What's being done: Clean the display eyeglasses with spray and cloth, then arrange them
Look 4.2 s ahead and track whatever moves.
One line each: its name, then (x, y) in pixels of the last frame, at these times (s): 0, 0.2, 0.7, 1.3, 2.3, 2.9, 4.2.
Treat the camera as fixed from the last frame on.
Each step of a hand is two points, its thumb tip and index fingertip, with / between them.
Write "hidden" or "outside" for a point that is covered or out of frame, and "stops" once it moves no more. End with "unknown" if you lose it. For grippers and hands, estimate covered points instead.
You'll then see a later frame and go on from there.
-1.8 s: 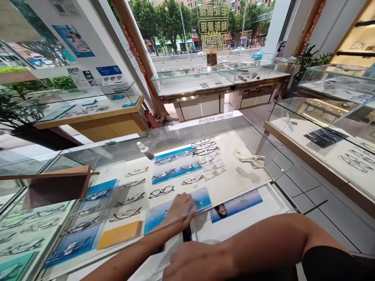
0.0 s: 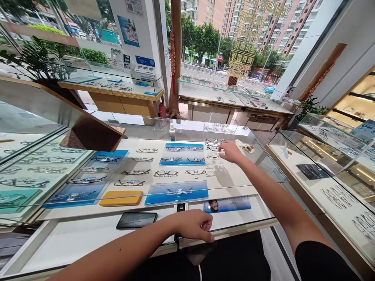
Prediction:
thin dark-framed eyeglasses: (215, 148) (215, 148) (219, 156) (227, 205) (219, 172) stops
right hand: (220, 154)/(219, 152) (219, 154)/(219, 152) (224, 160)/(223, 161) (234, 208)/(234, 206) (223, 175)/(221, 176) (224, 178)/(222, 177) (222, 177)/(220, 174)

